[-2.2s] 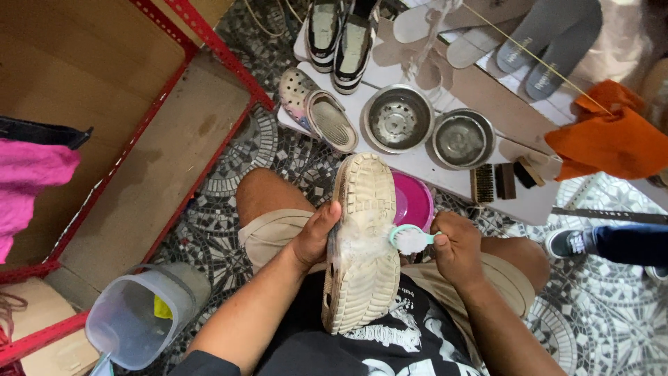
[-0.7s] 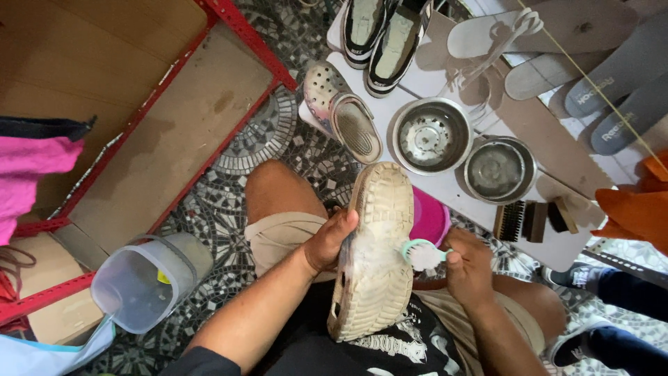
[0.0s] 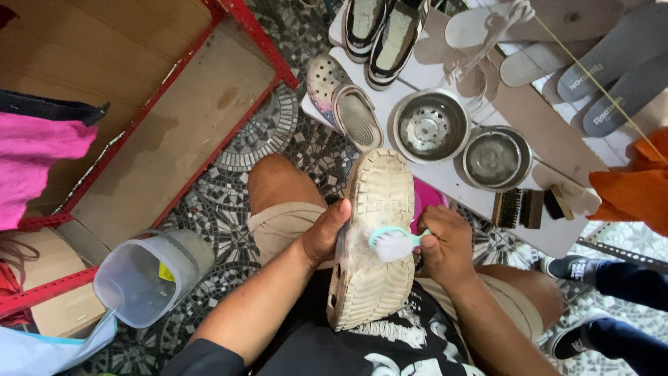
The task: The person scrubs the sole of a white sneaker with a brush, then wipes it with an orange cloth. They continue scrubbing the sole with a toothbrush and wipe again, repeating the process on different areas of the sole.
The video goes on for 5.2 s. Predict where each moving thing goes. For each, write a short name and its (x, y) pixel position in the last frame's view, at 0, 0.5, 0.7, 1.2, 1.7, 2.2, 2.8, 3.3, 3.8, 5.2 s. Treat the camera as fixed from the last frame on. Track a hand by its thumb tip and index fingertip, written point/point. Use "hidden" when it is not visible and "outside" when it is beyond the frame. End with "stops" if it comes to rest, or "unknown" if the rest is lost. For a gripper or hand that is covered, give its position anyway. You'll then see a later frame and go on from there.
white clog shoe: (374, 240) (372, 245) (371, 247) (374, 250) (372, 249) (378, 250) (381, 248) (378, 250) (388, 260) (391, 255)
mint green scrub brush: (405, 242) (419, 242) (432, 245) (422, 251) (407, 250) (411, 250) (407, 257) (404, 252) (420, 267) (424, 272)
left hand: (351, 208)/(382, 210) (349, 206)/(381, 212) (352, 210)/(382, 217) (352, 209)/(384, 216) (351, 211)/(384, 226) (360, 209)/(391, 219) (359, 212)/(390, 224) (356, 216)/(391, 217) (355, 218)/(398, 222) (368, 224)/(403, 227)
right hand: (435, 240)/(427, 241) (446, 241)/(437, 247) (453, 244)/(440, 249) (446, 249)/(435, 248) (434, 249)/(428, 248) (438, 253)/(425, 246) (438, 256)/(422, 250) (434, 252)/(425, 249) (452, 266)/(447, 276) (461, 277)/(463, 284)

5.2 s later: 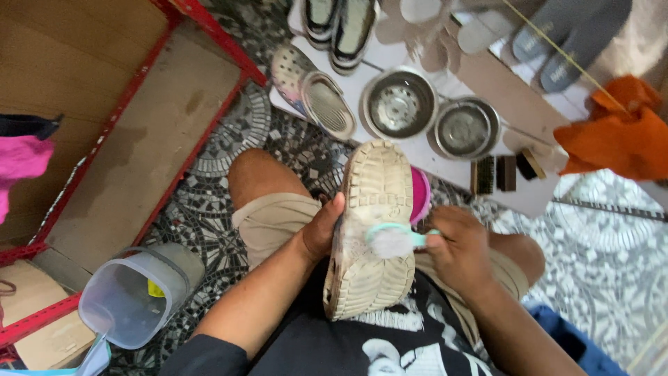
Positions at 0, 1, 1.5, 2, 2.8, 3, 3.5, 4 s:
mint green scrub brush: (404, 240) (423, 216) (438, 201) (436, 198) (447, 157) (451, 156) (431, 179) (443, 156)
left hand: (344, 203)/(380, 201) (375, 175)/(364, 218) (376, 183)/(374, 227) (371, 182)/(366, 226) (375, 182)/(357, 229) (380, 189)/(359, 234) (367, 190)/(355, 225) (362, 193)/(353, 224)
right hand: (438, 238)/(442, 247) (419, 221)/(450, 196) (443, 217)/(465, 183) (451, 187)/(474, 169) (454, 156)/(472, 160) (458, 156)/(479, 161) (448, 144)/(463, 141) (447, 158)/(468, 150)

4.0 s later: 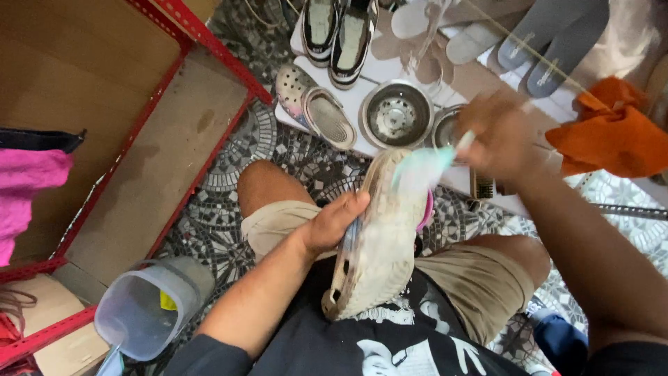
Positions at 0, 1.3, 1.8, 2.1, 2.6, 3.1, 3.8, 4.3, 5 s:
white clog shoe: (376, 235) (381, 239) (377, 239) (376, 244) (378, 243) (374, 242) (324, 188) (317, 166) (342, 167)
mint green scrub brush: (438, 160) (454, 181) (465, 157) (449, 196) (466, 194) (457, 195) (483, 151) (507, 168) (514, 174)
left hand: (363, 197)/(355, 227) (360, 207)/(389, 215) (360, 205)/(391, 213) (354, 208)/(382, 215) (358, 211)/(384, 221) (354, 206)/(387, 215) (284, 146)/(303, 159) (268, 131)/(285, 111) (298, 149)/(318, 116)
right hand: (442, 161)/(462, 153) (455, 165)/(470, 161) (462, 142)/(476, 153) (444, 174)/(457, 165) (459, 173)/(471, 176) (454, 188)/(467, 183) (495, 158)/(489, 189) (490, 186)/(484, 195) outside

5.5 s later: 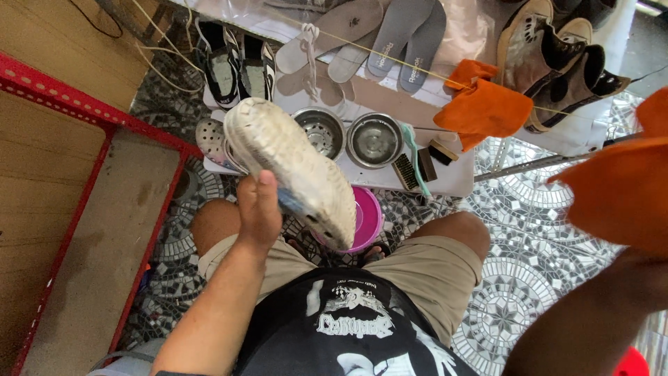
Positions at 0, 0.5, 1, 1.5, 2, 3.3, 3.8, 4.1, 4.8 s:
white clog shoe: (292, 172) (270, 153) (265, 162) (291, 171) (305, 210) (215, 173) (257, 178) (277, 183) (336, 235)
orange cloth: (621, 188) (303, 220) (335, 245) (355, 210) (373, 253) (643, 128) (608, 117) (610, 116) (620, 124)
left hand: (265, 165)/(299, 174) (290, 184)/(309, 190) (261, 188)/(284, 201) (297, 210)/(323, 209) (262, 201)/(303, 184) (144, 184)/(180, 119) (184, 168)/(228, 116) (209, 158)/(262, 120) (315, 192)/(338, 205)
right hand: (642, 150)/(634, 140) (321, 229)/(322, 180) (381, 255)/(366, 241) (339, 278)/(332, 246) (379, 282)/(378, 248) outside (612, 114)/(611, 102) (615, 111)/(632, 90) (458, 180)/(437, 156)

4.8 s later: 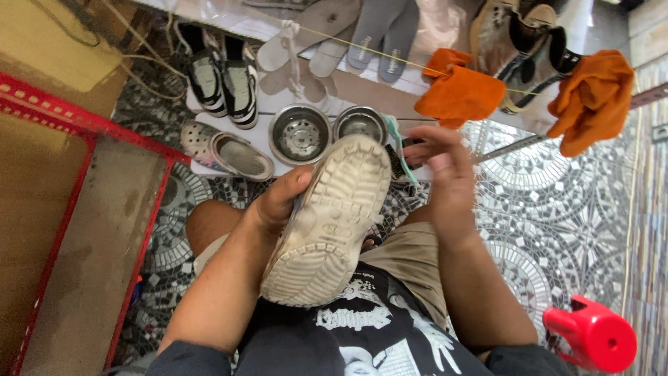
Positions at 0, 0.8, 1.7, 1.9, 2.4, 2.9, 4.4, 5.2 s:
white clog shoe: (329, 221) (231, 197) (268, 200) (284, 211) (281, 209) (287, 218) (310, 223) (329, 232)
mint green scrub brush: (400, 147) (394, 136) (383, 139) (381, 134) (384, 125) (387, 135) (345, 210) (352, 212)
left hand: (306, 181)/(329, 192) (224, 214)/(216, 202) (207, 178)/(236, 164) (213, 189)/(247, 171) (214, 190)/(258, 175) (261, 205)/(270, 202) (283, 207)/(297, 228) (300, 206)/(318, 223)
right hand: (441, 154)/(419, 135) (400, 154)/(404, 159) (394, 160)/(399, 144) (391, 158)/(396, 144) (396, 153)/(397, 147) (397, 156)/(399, 150) (359, 184)/(368, 207) (353, 201)/(368, 198)

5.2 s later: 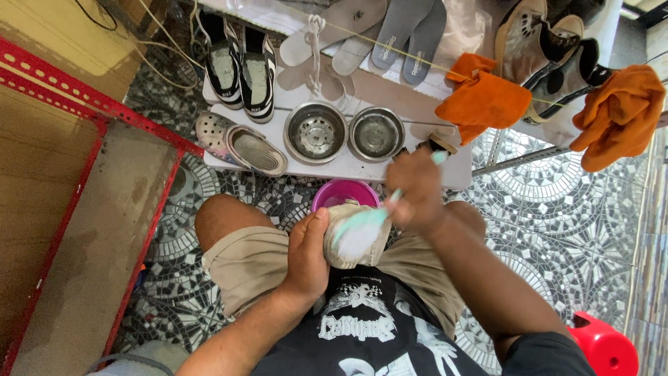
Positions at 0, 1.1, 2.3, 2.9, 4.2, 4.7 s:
white clog shoe: (355, 236) (362, 237) (362, 231) (365, 237) (368, 234) (366, 230)
mint green scrub brush: (378, 216) (387, 200) (389, 194) (380, 216) (374, 216) (364, 228)
left hand: (326, 208)/(344, 226) (326, 202)/(345, 216) (328, 198)/(350, 211) (327, 202)/(348, 217) (310, 203)/(336, 213) (313, 199)/(339, 208)
right hand: (383, 206)/(393, 203) (393, 196)/(404, 191) (400, 209)/(407, 191) (390, 204)/(398, 195) (377, 214)/(391, 187) (384, 212)/(390, 188)

